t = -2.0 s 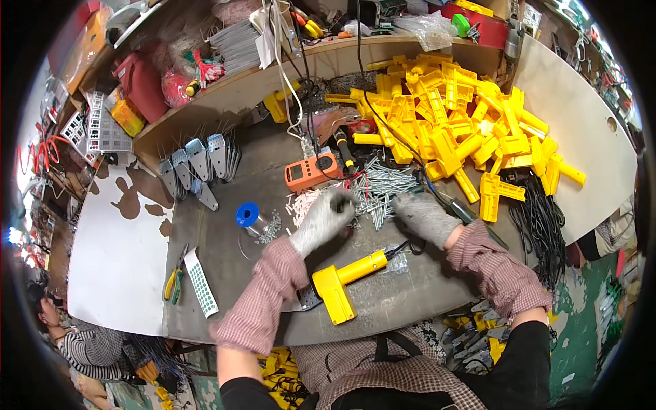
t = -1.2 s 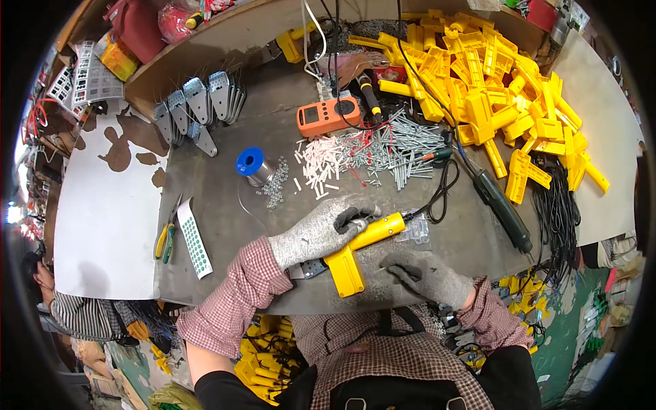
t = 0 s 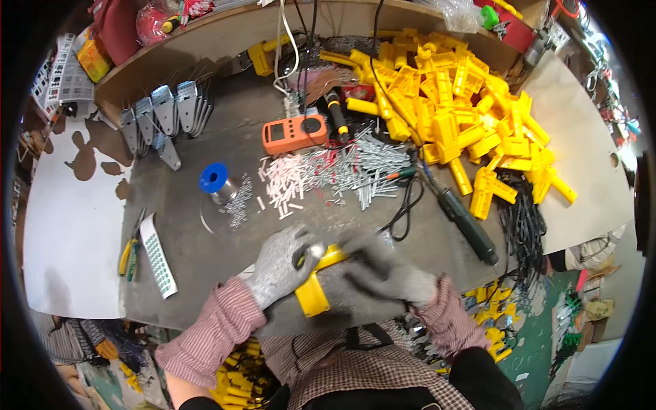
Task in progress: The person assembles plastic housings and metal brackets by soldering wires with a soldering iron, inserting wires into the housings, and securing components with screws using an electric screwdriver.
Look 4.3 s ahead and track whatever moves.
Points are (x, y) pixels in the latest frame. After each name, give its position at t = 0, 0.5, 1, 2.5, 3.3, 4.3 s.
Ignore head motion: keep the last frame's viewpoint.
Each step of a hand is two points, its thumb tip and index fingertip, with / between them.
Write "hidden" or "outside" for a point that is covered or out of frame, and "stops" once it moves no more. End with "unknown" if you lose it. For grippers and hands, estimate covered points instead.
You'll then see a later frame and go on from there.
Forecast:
yellow tool with metal plate and cord: (309, 287) (327, 304) (333, 311) (336, 324) (347, 290) (366, 271)
dark green electric screwdriver: (467, 225) (503, 197) (455, 243) (441, 242) (410, 217) (371, 350)
left hand: (320, 254)/(318, 241) (341, 275)/(355, 235) (362, 267)/(363, 235) (360, 274)/(357, 243) (369, 260)/(354, 241) (373, 246)/(362, 236)
right hand: (365, 267)/(360, 241) (516, 191)/(480, 162) (461, 283)/(415, 226) (441, 246)/(397, 226) (441, 245)/(384, 198) (365, 359)/(327, 350)

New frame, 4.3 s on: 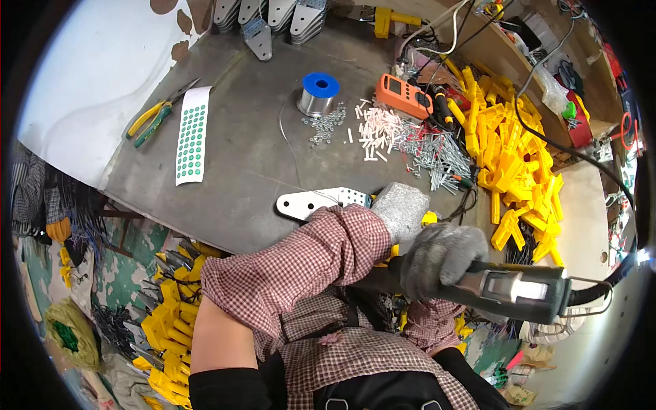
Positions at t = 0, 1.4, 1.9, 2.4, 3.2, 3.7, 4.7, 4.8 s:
yellow tool with metal plate and cord: (394, 246) (360, 216) (376, 246) (373, 242) (364, 231) (368, 234) (379, 230) (380, 230)
dark green electric screwdriver: (487, 287) (476, 269) (464, 204) (425, 188) (466, 213) stops
left hand: (417, 224)/(407, 212) (408, 232)/(405, 213) (379, 235)/(371, 208) (376, 235)/(369, 202) (307, 170)/(302, 158) (335, 230)/(334, 216) (347, 230)/(352, 214) (346, 229)/(353, 214)
right hand: (466, 302)/(443, 287) (450, 278)/(427, 268) (441, 214)/(410, 188) (398, 209)/(388, 168) (493, 209)/(485, 196) stops

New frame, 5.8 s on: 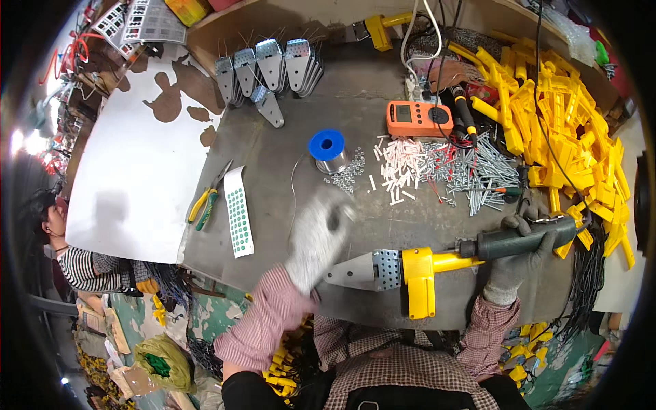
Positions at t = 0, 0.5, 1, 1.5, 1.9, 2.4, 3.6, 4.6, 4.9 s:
yellow tool with metal plate and cord: (418, 270) (418, 270) (415, 269) (410, 271) (414, 270) (412, 270) (423, 270) (440, 299) (373, 260)
dark green electric screwdriver: (520, 239) (515, 256) (513, 260) (508, 260) (511, 258) (511, 258) (515, 264) hidden hidden
left hand: (350, 213)/(346, 205) (328, 198)/(324, 190) (390, 291)/(383, 281) (384, 288)/(379, 276) (382, 288)/(386, 274) (385, 287)/(386, 276) (383, 290)/(379, 284) (376, 305)/(376, 281) (347, 274)/(344, 257)
right hand: (550, 232)/(539, 211) (549, 250)/(539, 228) (551, 255)/(534, 241) (544, 258)/(531, 229) (549, 255)/(536, 223) (549, 256)/(534, 239) (538, 268)/(515, 251) (509, 160)/(513, 153) (458, 98)/(455, 85)

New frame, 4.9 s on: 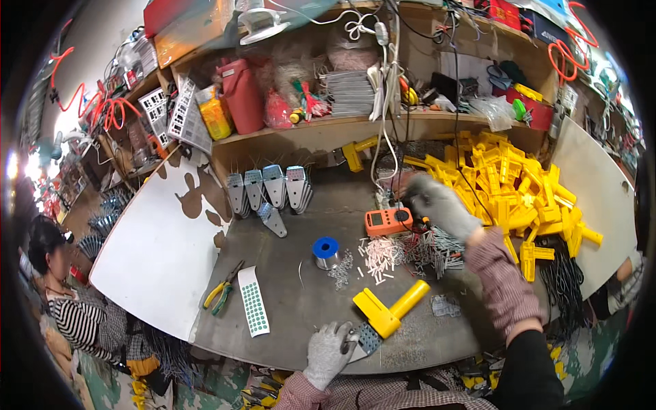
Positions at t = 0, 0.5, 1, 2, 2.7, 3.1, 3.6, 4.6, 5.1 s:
yellow tool with metal plate and cord: (381, 319) (386, 312) (386, 312) (383, 312) (419, 273) outside hidden hidden hidden
sheet of green stickers: (253, 301) (266, 281) (283, 283) (298, 287) stops
metal bracket with wires: hidden hidden hidden hidden hidden hidden hidden (402, 329) (381, 339)
left hand: (360, 339)/(356, 325) (271, 294)/(251, 275) (285, 281)/(281, 270) (371, 366)/(374, 341) (412, 285)/(401, 276) outside outside (373, 356)/(388, 338) (428, 333)/(432, 320)
right hand: (426, 199)/(423, 191) (409, 209)/(411, 203) (360, 254)/(353, 245) (382, 282)/(383, 277) (406, 203)/(407, 198) (433, 329)/(428, 324) (399, 344)/(395, 342) (434, 372)/(411, 372) (455, 219)/(453, 215)

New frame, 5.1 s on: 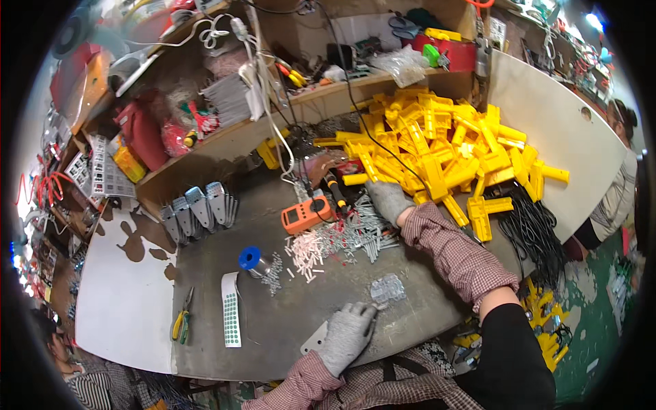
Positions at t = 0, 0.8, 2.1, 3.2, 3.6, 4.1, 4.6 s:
metal bracket with wires: (320, 338) (326, 322) (331, 325) stops
yellow plastic housing: hidden hidden (378, 311) (376, 321) (374, 324) (385, 317) (384, 316)
long metal screw: hidden hidden (397, 257) (393, 319) (392, 322) hidden hidden
left hand: (370, 321)/(370, 306) (369, 336)/(362, 312) (375, 261)/(381, 253) (395, 295)/(400, 284) (391, 302)/(399, 292) (377, 325)/(404, 299) (388, 317)/(404, 295)
right hand: (375, 192)/(372, 188) (391, 318)/(384, 303) (401, 261)/(396, 257) (407, 324)/(405, 318) (402, 327)/(398, 323) (399, 330)/(392, 323) (393, 325)/(398, 312)

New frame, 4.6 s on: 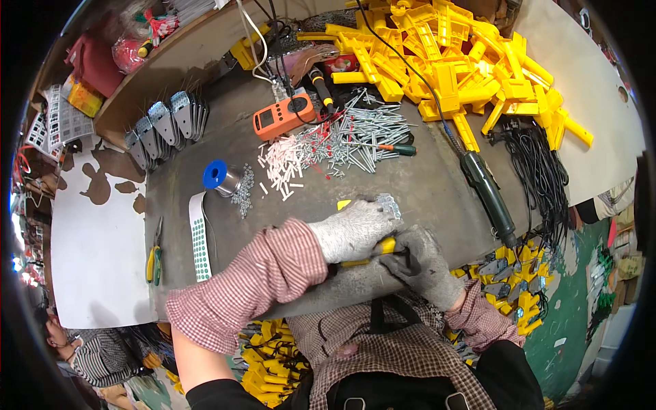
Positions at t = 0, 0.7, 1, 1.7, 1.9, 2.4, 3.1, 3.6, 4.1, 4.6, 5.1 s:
dark green electric screwdriver: (489, 197) (489, 197) (489, 197) (489, 197) (489, 197) (486, 193) (437, 197) (435, 195) (428, 194) (435, 199) (428, 193)
yellow plastic housing: (374, 249) (366, 247) (354, 238) (347, 240) (338, 248) (343, 248) (349, 245) (349, 243) (346, 244) (347, 248) (327, 252)
left hand: (378, 251)/(399, 226) (359, 263)/(371, 217) (343, 279)/(328, 231) (348, 277)/(324, 241) (341, 280)/(320, 248) (341, 280)/(321, 250) (348, 279)/(327, 247) (342, 275)/(321, 239) (255, 214)/(250, 206) (314, 270)/(308, 259) (310, 265)/(301, 258)
right hand: (383, 261)/(391, 246) (380, 255)/(379, 238) (385, 255)/(373, 232) (361, 254)/(359, 224) (357, 260)/(351, 229) (484, 212)/(497, 184) (474, 175)/(459, 163) (473, 175)/(451, 155) (467, 176)/(447, 147) (470, 184)/(451, 175) (458, 181)/(432, 175)

